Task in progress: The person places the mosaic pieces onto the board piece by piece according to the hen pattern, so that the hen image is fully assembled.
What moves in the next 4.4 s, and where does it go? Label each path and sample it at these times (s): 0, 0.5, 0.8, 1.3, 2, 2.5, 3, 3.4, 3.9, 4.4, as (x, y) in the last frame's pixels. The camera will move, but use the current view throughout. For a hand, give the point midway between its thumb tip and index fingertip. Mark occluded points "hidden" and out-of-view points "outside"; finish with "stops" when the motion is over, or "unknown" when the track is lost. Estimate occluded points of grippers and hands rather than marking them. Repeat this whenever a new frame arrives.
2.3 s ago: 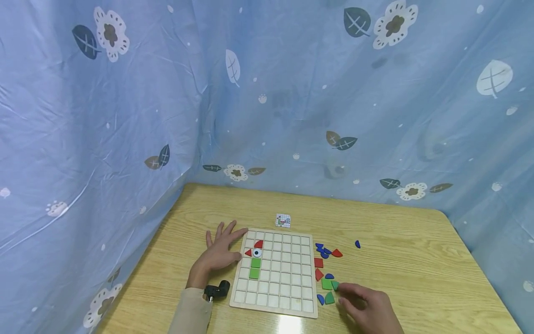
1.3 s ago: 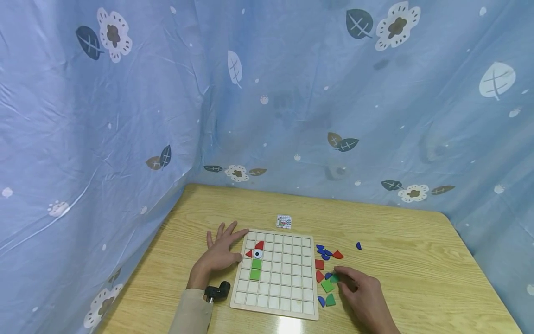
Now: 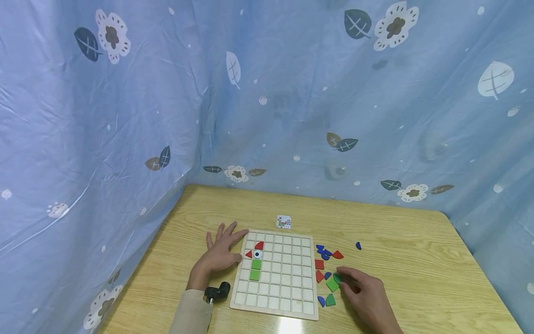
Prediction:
dark green quarter-circle piece: (338, 278) (337, 277) (318, 279) (276, 284) (254, 285) stops
right hand: (340, 279) (340, 277) (322, 280) (280, 286) (254, 288) (251, 290) (250, 290) (269, 289) (334, 289) (336, 285)

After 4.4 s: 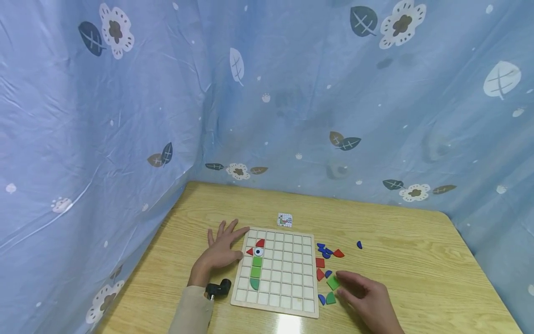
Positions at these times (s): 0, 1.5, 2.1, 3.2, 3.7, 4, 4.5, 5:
light green square piece: (333, 282) (338, 291) (324, 288) (269, 285) (264, 284) stops
right hand: (337, 283) (341, 294) (329, 289) (271, 287) (265, 288) (265, 287) (294, 293) (329, 309)

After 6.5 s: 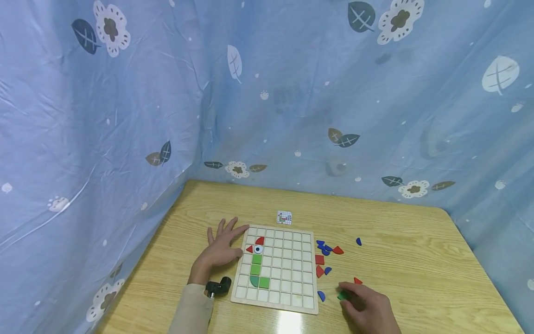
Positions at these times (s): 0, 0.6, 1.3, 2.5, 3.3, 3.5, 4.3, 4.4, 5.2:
dark green quarter-circle piece: (343, 296) (337, 290) (290, 286) (274, 282) stops
right hand: (342, 298) (335, 292) (287, 289) (272, 284) (318, 278) (335, 277) (343, 252) (340, 250) (342, 261)

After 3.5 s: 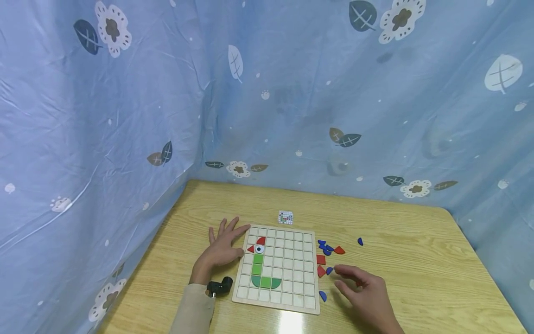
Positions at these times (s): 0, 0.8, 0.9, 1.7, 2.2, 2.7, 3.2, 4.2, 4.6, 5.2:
red quarter-circle piece: (340, 250) (340, 250) (340, 250) (339, 259) (339, 258) (320, 262) (281, 268) (268, 269) stops
right hand: (336, 277) (345, 252) (342, 250) (344, 261) (341, 258) (322, 264) (282, 269) (265, 269) (268, 270) (321, 277)

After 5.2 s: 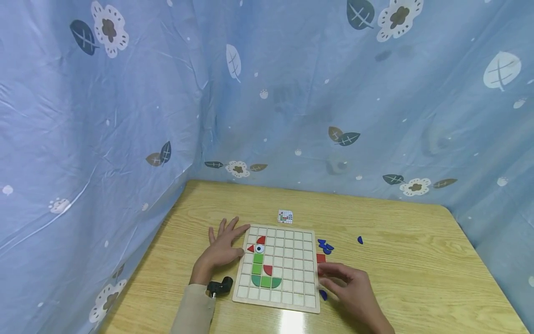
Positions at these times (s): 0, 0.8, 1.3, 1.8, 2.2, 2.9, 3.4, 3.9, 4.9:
red square piece: (321, 258) (321, 258) (320, 259) (321, 258) (323, 263) (301, 264) (284, 268) (277, 271) (277, 271)
right hand: (321, 276) (331, 263) (323, 258) (324, 258) (327, 264) (306, 265) (287, 269) (279, 272) (279, 272)

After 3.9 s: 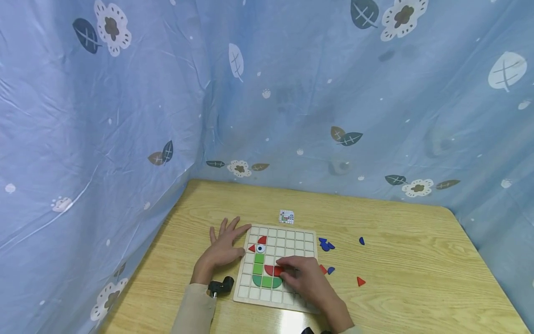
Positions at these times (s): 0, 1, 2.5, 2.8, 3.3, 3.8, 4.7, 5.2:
red quarter-circle piece: (324, 269) (324, 269) (327, 279) (328, 279) (327, 279) (325, 277) (326, 275) (316, 271)
blue semicircle piece: (331, 270) (331, 270) (336, 281) (336, 281) hidden hidden hidden hidden
right hand: (280, 272) (281, 272) (337, 281) (337, 284) (332, 287) (323, 278) (323, 276) (313, 272)

